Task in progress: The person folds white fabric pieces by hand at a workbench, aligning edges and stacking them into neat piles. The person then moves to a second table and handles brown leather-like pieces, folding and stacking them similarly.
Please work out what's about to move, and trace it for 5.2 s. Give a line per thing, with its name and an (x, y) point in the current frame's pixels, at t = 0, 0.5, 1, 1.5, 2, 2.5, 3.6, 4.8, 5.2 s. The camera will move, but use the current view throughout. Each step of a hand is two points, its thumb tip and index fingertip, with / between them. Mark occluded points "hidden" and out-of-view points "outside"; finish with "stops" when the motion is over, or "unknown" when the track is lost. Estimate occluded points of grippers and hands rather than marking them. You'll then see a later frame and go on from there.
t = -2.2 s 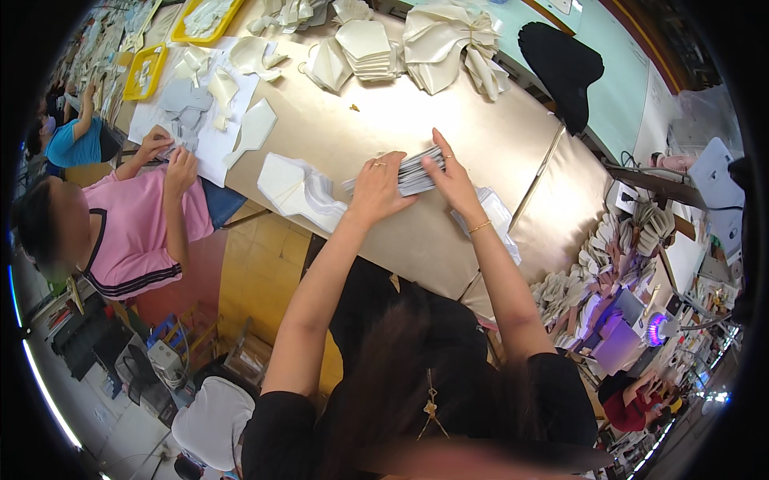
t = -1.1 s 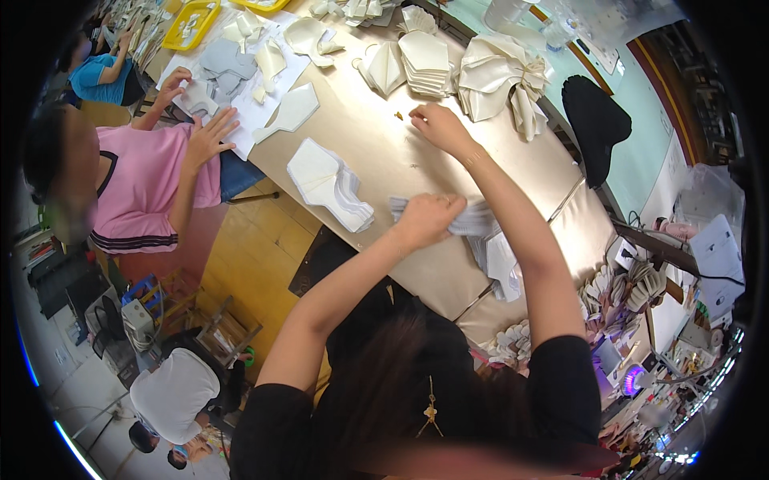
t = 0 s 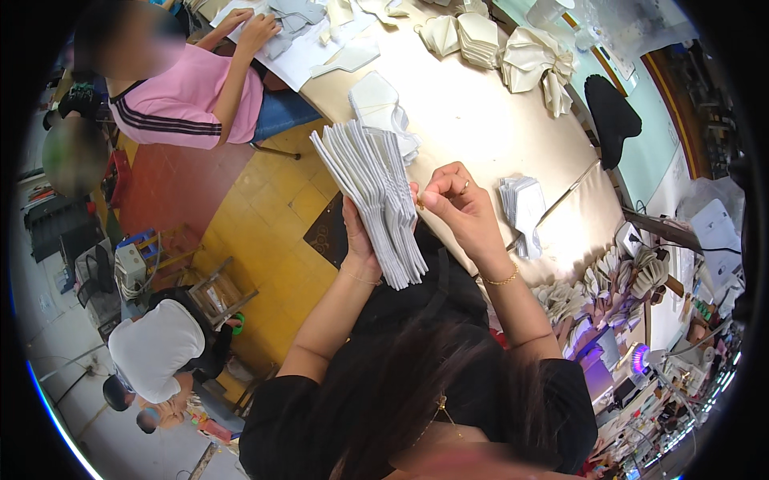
stack of grey-white fabric pieces: (377, 198) (350, 225) (345, 242) (365, 236) (329, 217) (378, 206) (463, 182) (496, 132) (496, 132)
stack of grey-white fabric pieces: (523, 209) (523, 209) (523, 209) (523, 209) (523, 209) (523, 209) (523, 197) (458, 193) (363, 195)
yellow rubber band: (419, 200) (419, 206) (418, 221) (417, 246) (369, 215) (383, 215) hidden (505, 128) (505, 128)
left hand: (335, 199)/(394, 175) (319, 216)/(383, 195) (308, 227)/(375, 198) (379, 249)/(371, 205) (317, 211)/(336, 192) (374, 223)/(364, 183) (445, 183)/(429, 167) (460, 203)/(442, 178) (344, 195)/(364, 185)
right hand: (430, 194)/(430, 198) (464, 178)/(460, 180) (395, 259)/(424, 178) (398, 263)/(412, 135) (475, 213)/(462, 223) (465, 181)/(460, 147) (510, 200)/(521, 195) (461, 181)/(465, 182) (419, 34)/(423, 35)

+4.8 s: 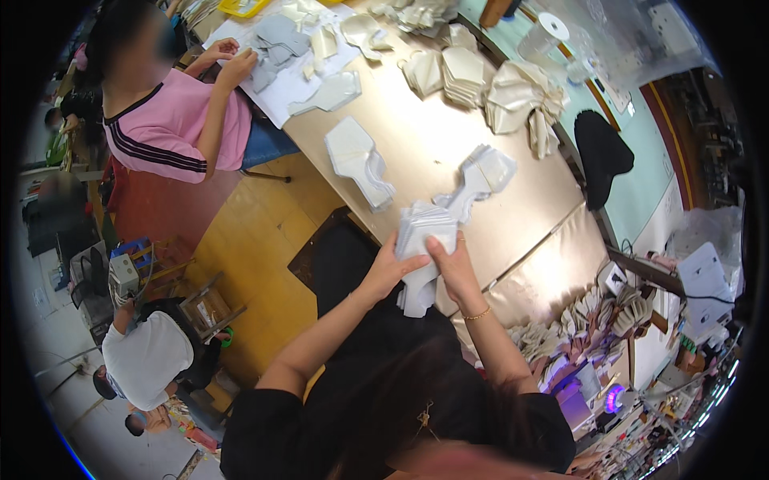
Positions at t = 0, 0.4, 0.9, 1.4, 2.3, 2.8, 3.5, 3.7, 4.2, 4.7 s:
stack of grey-white fabric pieces: (478, 180) (478, 180) (478, 180) (478, 180) (478, 180) (478, 180) (478, 180) (478, 180) (478, 180) (504, 201)
stack of grey-white fabric pieces: (424, 250) (341, 250) (346, 241) (345, 241) (332, 296) (344, 217) (365, 283) (379, 246) (487, 173) (505, 183)
yellow rubber band: hidden hidden (404, 54) (393, 130) (334, 279) (350, 210) (369, 281) (381, 241) (495, 171) (512, 180)
left hand: (428, 257)/(415, 226) (318, 242)/(340, 228) (322, 240)/(343, 226) (319, 237)/(343, 222) (356, 293)/(364, 241) (329, 224)/(314, 201) (365, 295)/(362, 261) (384, 247)/(369, 228) (472, 165)/(450, 151) (507, 177)/(499, 177)
right hand: (430, 236)/(437, 231) (402, 71)/(406, 71) (409, 60)/(413, 55) (390, 117)/(392, 108) (351, 325)/(320, 257) (482, 196)/(473, 172) (376, 282)/(369, 234) (399, 246)/(408, 218) (485, 175)/(511, 182) (510, 186)/(523, 197)

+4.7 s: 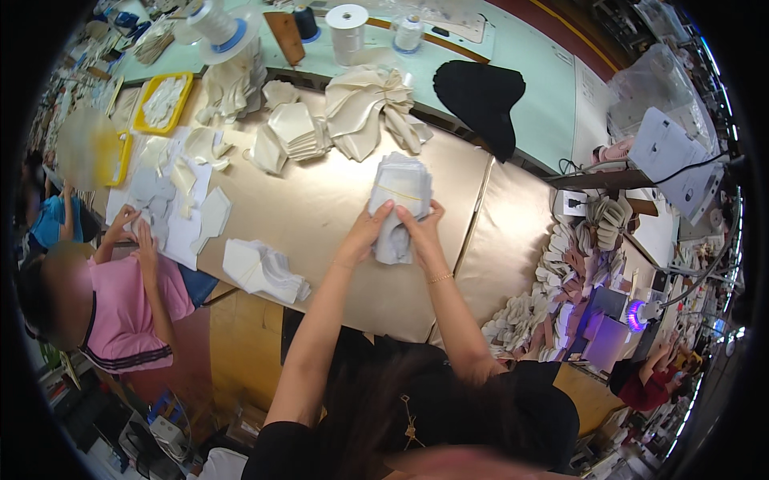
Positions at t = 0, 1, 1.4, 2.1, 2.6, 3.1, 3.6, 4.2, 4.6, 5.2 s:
stack of grey-white fabric pieces: (396, 228) (483, 185) (483, 185) (483, 185) hidden hidden hidden hidden hidden hidden
stack of grey-white fabric pieces: (400, 198) (510, 202) (508, 209) stops
stack of grey-white fabric pieces: (263, 269) (263, 269) (265, 265) (391, 215) (458, 176) (439, 194) stops
stack of cream fabric pieces: (296, 125) (296, 125) (296, 125) (296, 125) (296, 125) (296, 125) (292, 124) (289, 121) (310, 159) (274, 292)
left hand: (392, 198)/(392, 196) (426, 265)/(415, 233) (231, 276)/(243, 272) (358, 195)/(374, 193) (447, 173)/(432, 159) (381, 209)/(378, 203) (313, 167)/(309, 151) (331, 149)/(321, 127) (319, 137)/(316, 122) (313, 289)/(303, 266)
right hand: (400, 204)/(428, 197) (514, 191)/(531, 193) (344, 204)/(346, 196) (401, 217)/(417, 207) (456, 165)/(471, 143) (305, 139)/(296, 125) (312, 137)/(296, 123) (306, 117)/(293, 112) (327, 137)/(319, 118) (288, 290)/(283, 244)

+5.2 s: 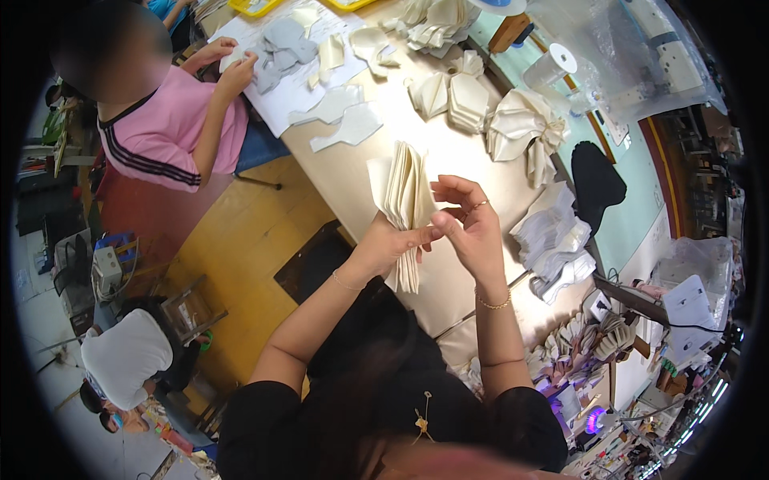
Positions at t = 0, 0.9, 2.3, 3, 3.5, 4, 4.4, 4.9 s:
stack of cream fabric pieces: (406, 204) (367, 253) (367, 258) (366, 247) (356, 244) (352, 241) (334, 212) (315, 191)
cream fabric piece: hidden hidden hidden hidden hidden hidden (390, 230) (390, 204)
cream fabric piece: hidden (408, 230) (401, 229) (404, 232) (392, 227) (400, 234) (487, 195) (488, 187)
left hand: (439, 227)/(432, 203) (377, 257)/(403, 260) (383, 267)/(397, 247) (382, 257)/(386, 234) (377, 251)/(388, 234) (366, 239)/(381, 223) (333, 210)/(355, 199) (319, 188)/(343, 175)
right hand: (430, 212)/(444, 173) (417, 252)/(418, 225) (392, 254)/(397, 247) (423, 242)/(417, 240) (407, 239)/(401, 235) (424, 235)/(418, 234) (510, 209)/(506, 205) (508, 201)/(509, 199)

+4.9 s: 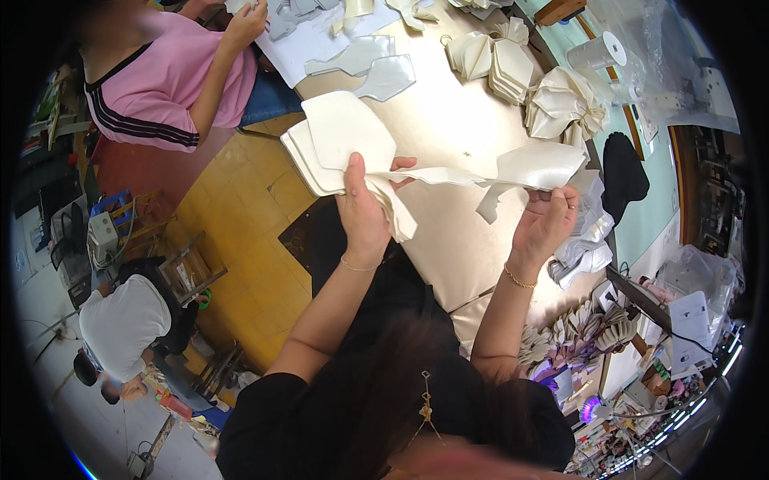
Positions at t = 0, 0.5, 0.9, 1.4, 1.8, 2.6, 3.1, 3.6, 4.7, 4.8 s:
stack of cream fabric pieces: (344, 154) (364, 165) (289, 147) (181, 140) (416, 155) (389, 168) (392, 227) (371, 224) (303, 187) (275, 181)
cream fabric piece: (433, 176) (413, 203) (393, 177) (275, 161) (438, 144) (426, 146) stops
cream fabric piece: (535, 169) (426, 181) (434, 165) (541, 189) (530, 200) (476, 197) (466, 170) (465, 186) (408, 182) (379, 163)
left hand: (351, 152)/(377, 137) (384, 180)/(416, 185) (304, 154)/(340, 140) (220, 136)/(240, 142) (422, 167)/(424, 128) (447, 189)/(434, 176) (444, 223)/(441, 187) (430, 224)/(428, 201) (366, 181)/(352, 170) (341, 169)/(329, 161)
right hand: (554, 188)/(556, 186) (433, 176)/(430, 183) (445, 171)/(441, 164) (545, 196)/(544, 190) (535, 208)/(532, 203) (498, 206)/(508, 183) (454, 219)/(460, 210) (444, 223)/(444, 216) (501, 213)/(501, 221) (542, 216)/(542, 219)

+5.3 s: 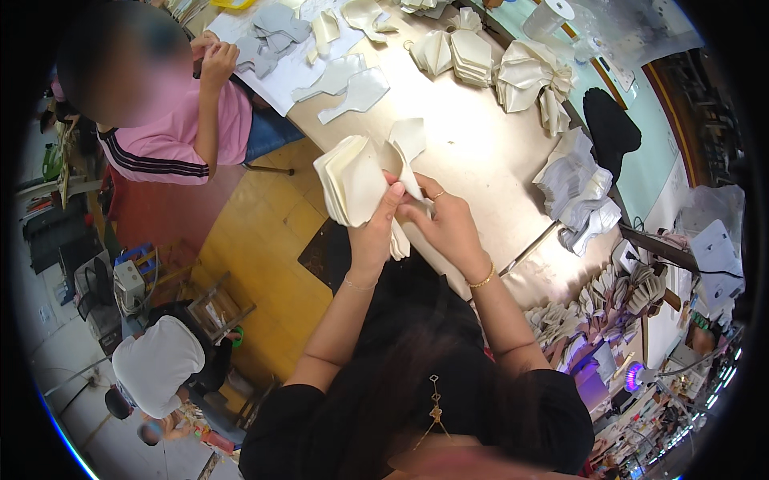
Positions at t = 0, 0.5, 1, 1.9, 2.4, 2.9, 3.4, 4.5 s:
stack of cream fabric pieces: (357, 186) (359, 195) (366, 186) (363, 194) (364, 194) (399, 222) (396, 247) (401, 147)
cream fabric piece: (401, 168) (458, 140) stops
cream fabric piece: hidden hidden hidden (384, 194) (418, 191) (438, 216) (458, 235) (506, 212)
left hand: (395, 185)/(389, 177) (366, 194)/(379, 185) (391, 201)/(392, 185) (375, 202)/(393, 189) (354, 197)/(384, 184) (392, 215)/(412, 220) (397, 248)/(402, 254) (408, 148)/(400, 127)
right hand: (404, 207)/(412, 177) (466, 138)/(477, 128) (379, 205)/(383, 185) (396, 200)/(388, 198) (436, 178)/(432, 182) (444, 201)/(452, 195) (451, 217)/(459, 224) (515, 196)/(515, 207)

